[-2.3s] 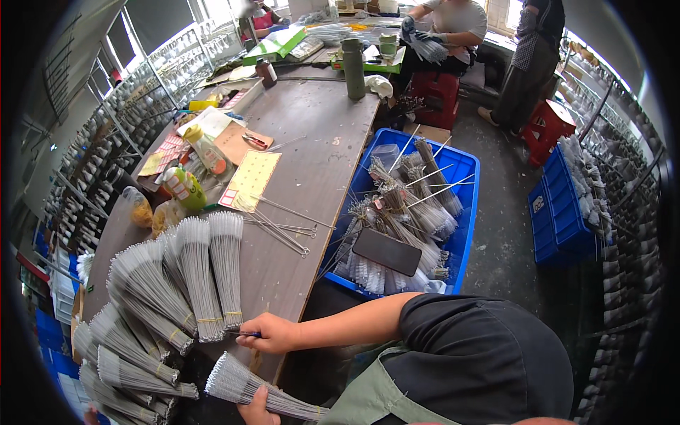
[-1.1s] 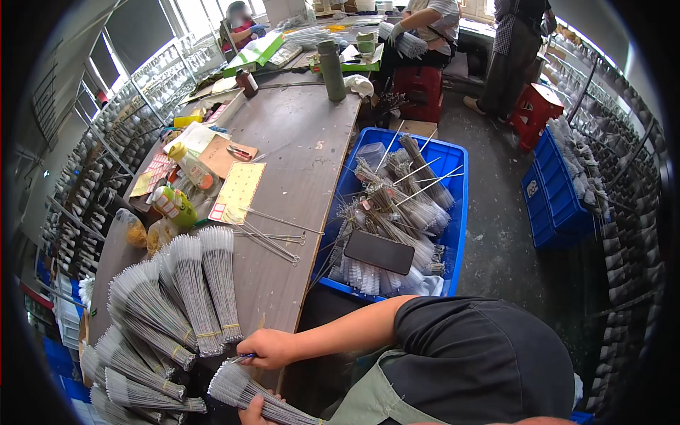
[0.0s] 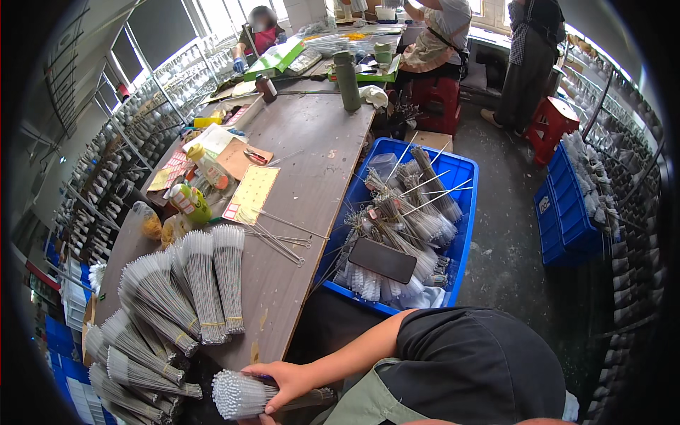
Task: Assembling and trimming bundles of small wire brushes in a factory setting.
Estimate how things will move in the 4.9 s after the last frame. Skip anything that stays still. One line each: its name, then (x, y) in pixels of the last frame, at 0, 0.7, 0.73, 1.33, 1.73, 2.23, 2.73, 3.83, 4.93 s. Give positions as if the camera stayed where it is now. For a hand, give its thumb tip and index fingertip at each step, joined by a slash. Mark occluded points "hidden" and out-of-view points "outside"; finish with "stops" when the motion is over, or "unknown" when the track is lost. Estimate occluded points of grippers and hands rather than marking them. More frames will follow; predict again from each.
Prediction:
bundle of white-tipped wire brushes: (253, 396) (282, 402) (285, 404) (296, 415) (303, 416) (304, 421) hidden (305, 421) (303, 422)
small dark thread snips: hidden (290, 372) (289, 374) (292, 390) (297, 384) (312, 422) stops
left hand: (271, 417)/(264, 405) (302, 397)/(288, 385) (300, 398)/(287, 387) (299, 409)/(288, 403) (296, 412)/(280, 410) (282, 418)/(280, 413) unknown
right hand: (268, 411)/(238, 372) (308, 412)/(268, 385) (310, 412)/(270, 387) (314, 420)/(274, 400) (304, 392)/(308, 394) (317, 423)/(331, 418) (316, 421)/(329, 412) (314, 422)/(328, 415) outside

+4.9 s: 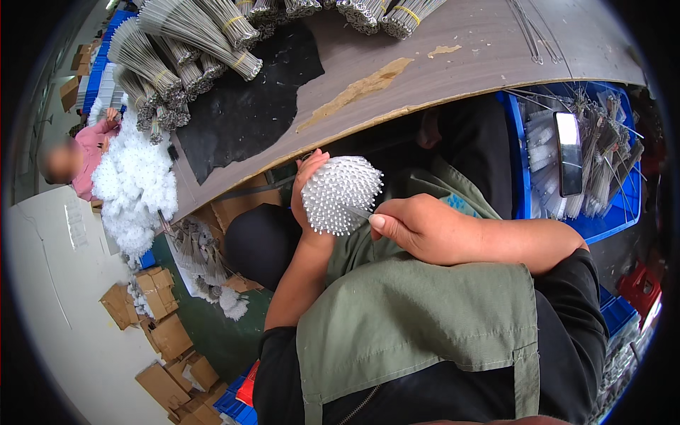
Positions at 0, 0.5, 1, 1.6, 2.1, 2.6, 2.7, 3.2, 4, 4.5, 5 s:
small dark thread snips: (364, 215) (368, 225) (364, 223) (367, 226) (367, 223) (355, 220) (354, 219) (352, 221) (390, 165) (387, 171) (385, 176)
left hand: (316, 172)/(321, 164) (339, 177)/(317, 162) (331, 174)/(321, 165) (341, 176)/(329, 163) (342, 176)/(334, 166) (342, 178)/(328, 168) (342, 178)/(328, 168) (344, 178)/(329, 165) (369, 186)/(364, 181) (357, 186)/(361, 171) (352, 187)/(356, 172)
right hand: (372, 223)/(379, 233) (374, 229)/(382, 254) (367, 223)/(375, 257) (368, 229)/(379, 256) (369, 226)/(380, 254) (359, 225)/(373, 242) (359, 224)/(373, 242) (356, 228)/(372, 240) (402, 164)/(402, 200) unknown

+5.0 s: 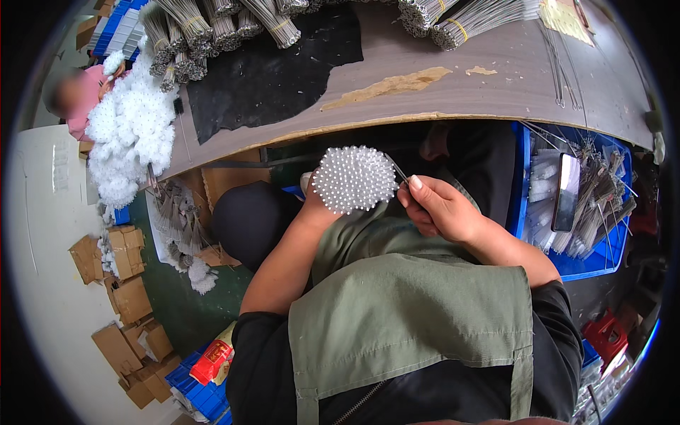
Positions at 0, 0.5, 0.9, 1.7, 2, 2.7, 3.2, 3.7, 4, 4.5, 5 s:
bundle of white-tipped wire brushes: (354, 178) (356, 182) (366, 184) (376, 189) (376, 191) (397, 168) (388, 146) (377, 139) (387, 147) (383, 149) (384, 155)
small dark thread snips: (402, 174) (401, 177) (409, 198) (399, 212) (398, 212) (417, 200) (414, 163) (426, 115) (429, 121) (427, 128) (425, 135)
left hand: (358, 179)/(365, 165) (340, 166)/(352, 155) (368, 182)/(364, 160) (369, 191)/(368, 161) (369, 195)/(370, 166) (385, 173)/(383, 158) (394, 183)/(380, 140) (398, 194)/(389, 137) (406, 200)/(374, 127) (404, 194)/(390, 155) (405, 195)/(394, 160)
right hand: (413, 176)/(406, 209) (412, 178)/(403, 209) (421, 195)/(417, 226) (402, 212)/(414, 242) (401, 212)/(415, 241) (417, 195)/(430, 222) (420, 160)/(432, 188) (410, 201)/(404, 111) (397, 191)/(402, 116) (392, 188)/(397, 123) (387, 193)/(396, 130)

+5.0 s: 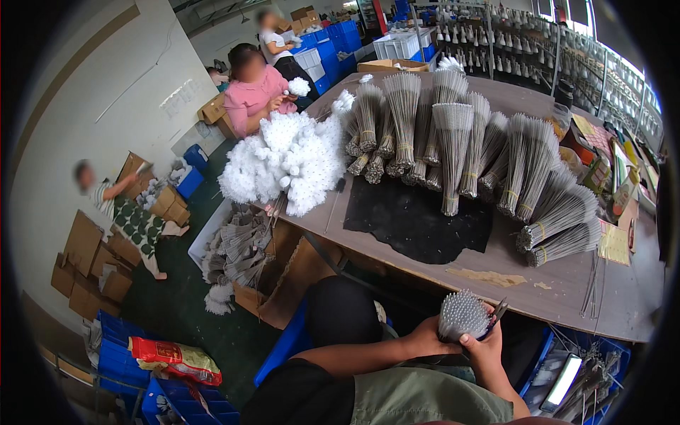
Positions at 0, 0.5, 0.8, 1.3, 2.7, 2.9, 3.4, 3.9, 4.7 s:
bundle of white-tipped wire brushes: (463, 318) (464, 316) (463, 318) (462, 319) (450, 320) (451, 320) (451, 322) (448, 322) (459, 331)
small dark thread snips: (496, 314) (497, 315) (495, 316) (494, 319) hidden hidden (482, 322) (480, 323) (497, 319)
left hand: (459, 349)/(463, 324) (464, 348)/(464, 311) (462, 349)/(464, 317) (459, 354)/(463, 320) (450, 354)/(458, 330) (450, 355)/(458, 329) (450, 355)/(457, 330) (444, 355)/(454, 325) (432, 362)/(453, 340)

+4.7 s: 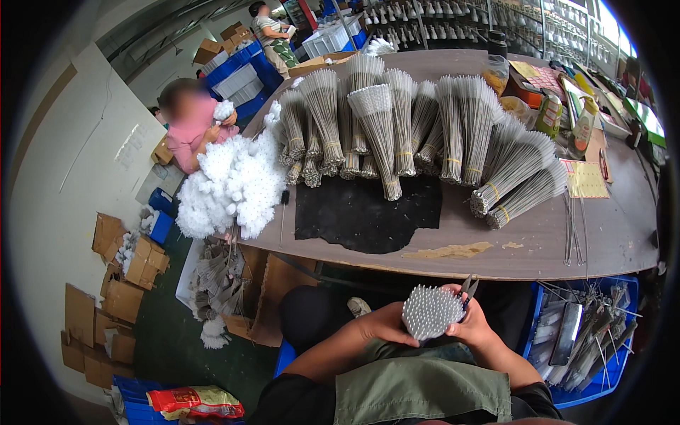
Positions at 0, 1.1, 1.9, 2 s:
bundle of white-tipped wire brushes: (431, 311) (429, 291) (426, 298) (426, 299)
left hand: (414, 348)/(431, 320) (430, 328)/(426, 290) (432, 333)/(431, 301) (433, 333)/(431, 303)
right hand: (446, 332)/(441, 291) (432, 318)/(444, 274) (426, 322)/(442, 279) (425, 323)/(441, 280)

